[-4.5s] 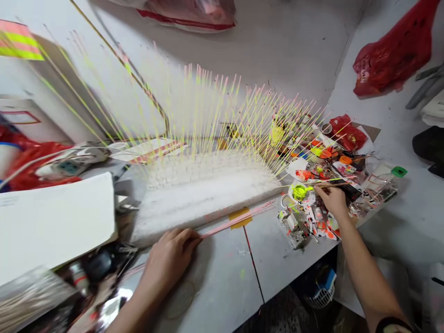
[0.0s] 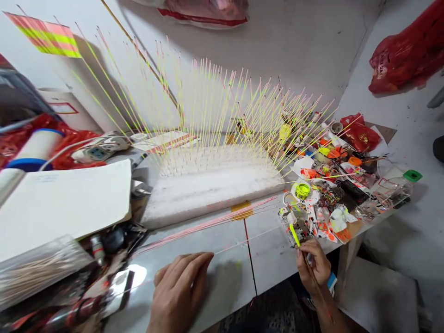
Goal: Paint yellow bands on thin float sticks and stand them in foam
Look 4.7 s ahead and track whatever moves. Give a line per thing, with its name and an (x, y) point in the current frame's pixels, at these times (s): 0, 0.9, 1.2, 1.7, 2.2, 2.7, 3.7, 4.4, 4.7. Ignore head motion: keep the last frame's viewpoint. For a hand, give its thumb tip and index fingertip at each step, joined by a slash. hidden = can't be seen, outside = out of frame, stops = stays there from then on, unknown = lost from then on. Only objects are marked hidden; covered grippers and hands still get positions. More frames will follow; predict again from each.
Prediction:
paintbrush with neon yellow tip: (304, 258) (299, 258) (301, 255) (297, 264) (291, 265) (293, 263) (281, 271) (268, 281) (268, 280)
thin pink float stick: (222, 251) (222, 249) (222, 250) (221, 249) (218, 251) (219, 252) (214, 255) stops
right hand: (301, 251)/(299, 252) (295, 248)/(293, 249) (297, 247)/(295, 247) (291, 253)/(289, 254) (286, 253)/(282, 254) (288, 253)/(285, 254) (275, 260)/(272, 261) (264, 270)/(259, 274) (263, 269)/(258, 271)

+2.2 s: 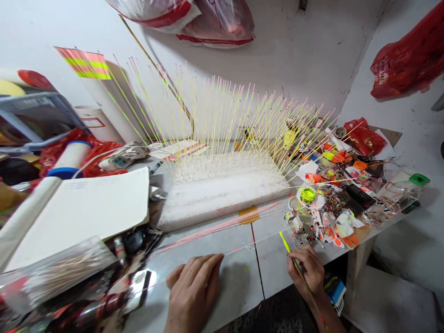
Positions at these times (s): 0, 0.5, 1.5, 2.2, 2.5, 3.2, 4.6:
paintbrush with neon yellow tip: (298, 268) (300, 267) (288, 274) (276, 284) (275, 283) (265, 292) (264, 295)
thin pink float stick: (228, 253) (229, 254) (224, 257) (223, 258) (224, 259) (222, 260) (221, 261)
right hand: (292, 257)/(289, 257) (295, 256)/(292, 257) (282, 264)/(279, 264) (272, 273)/(267, 276) (270, 271)/(266, 273) (261, 283)/(255, 285) (259, 284)/(253, 287)

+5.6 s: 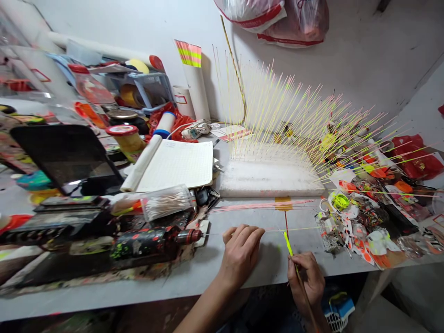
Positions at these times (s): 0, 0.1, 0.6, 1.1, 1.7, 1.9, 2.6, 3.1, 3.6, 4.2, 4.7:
paintbrush with neon yellow tip: (298, 273) (292, 276) (283, 274) (286, 272) (272, 281) (270, 280) (269, 280) (256, 279) (260, 276) (239, 285) (240, 280)
thin pink float stick: (265, 231) (264, 231) (264, 232) (265, 231) (259, 234) (258, 234) (261, 234) (258, 234) (256, 235) (252, 236) (252, 236)
left hand: (258, 234)/(265, 234) (257, 233)/(264, 233) (255, 234)/(263, 234) (256, 234)/(264, 235) (231, 237)/(240, 236) (231, 238)/(240, 236) (229, 239)/(241, 236) (230, 238)/(240, 237) (227, 239)/(239, 238) (211, 241)/(224, 238) (213, 241)/(225, 238)
right hand: (292, 263)/(289, 262) (287, 265)/(284, 265) (279, 262)/(275, 261) (281, 263)/(278, 264) (267, 266)/(262, 266) (265, 263)/(260, 264) (265, 269)/(260, 269) (252, 266)/(246, 265) (256, 267)/(251, 267) (237, 273)/(229, 272) (237, 269)/(231, 268)

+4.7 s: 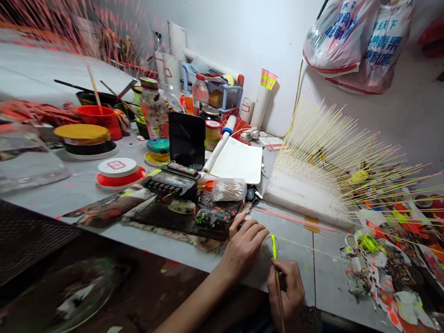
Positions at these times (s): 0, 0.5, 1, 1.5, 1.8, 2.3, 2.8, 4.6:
paintbrush with neon yellow tip: (278, 280) (282, 292) (319, 311) (367, 300) (366, 298) (370, 300) (411, 266) (409, 253)
thin pink float stick: (294, 243) (294, 243) (315, 211) (329, 163) (327, 163) (325, 163) hidden hidden
left hand: (263, 235)/(270, 236) (260, 234)/(269, 236) (294, 224)/(295, 225) (321, 182)/(317, 178) unknown
right hand: (276, 269)/(272, 266) (281, 285)/(278, 286) (320, 307)/(317, 314) (361, 299)/(365, 299) (364, 299)/(362, 300) (365, 299)/(364, 298) (395, 249)/(387, 251) (396, 242)/(393, 252)

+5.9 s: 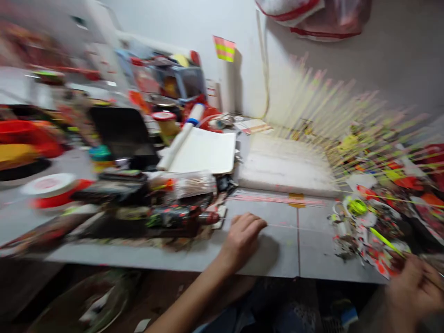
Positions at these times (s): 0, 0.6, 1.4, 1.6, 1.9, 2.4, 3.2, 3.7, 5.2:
paintbrush with neon yellow tip: (407, 258) (368, 278) (354, 275) (352, 274) (351, 273) (352, 274) (339, 272) (333, 272) (330, 269)
left hand: (257, 227)/(266, 229) (263, 225)/(269, 223) (268, 223)/(270, 220) stops
right hand: (414, 265)/(403, 263) (360, 261)/(360, 259) (346, 258)/(345, 256) (344, 256)/(342, 254) (343, 256)/(342, 253) (344, 258)/(343, 255) (333, 255)/(331, 252) (327, 257)/(326, 255) (323, 256)/(322, 255)

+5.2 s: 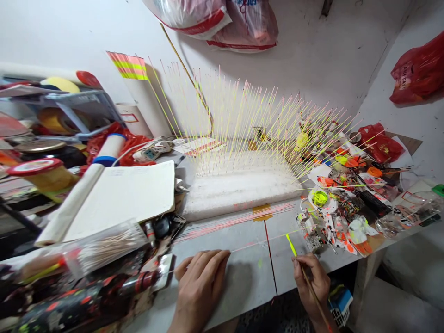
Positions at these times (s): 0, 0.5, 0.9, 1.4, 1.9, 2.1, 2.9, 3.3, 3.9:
paintbrush with neon yellow tip: (305, 274) (289, 281) (290, 279) (285, 284) (276, 284) (279, 285) (264, 292) (265, 291) (260, 303)
left hand: (224, 256)/(229, 254) (221, 257)/(229, 254) (221, 258)/(229, 256) (220, 259)/(229, 257) (221, 259)/(230, 258) (221, 259)/(230, 258) (220, 262)/(229, 259) (220, 261)/(230, 259) (210, 263)/(221, 261)
right hand: (297, 263)/(295, 263) (283, 271)/(279, 271) (284, 270)/(281, 268) (280, 277)/(277, 276) (270, 276)/(267, 276) (272, 275)/(270, 275) (258, 284)/(254, 284) (259, 282)/(255, 283) (255, 294)/(249, 297)

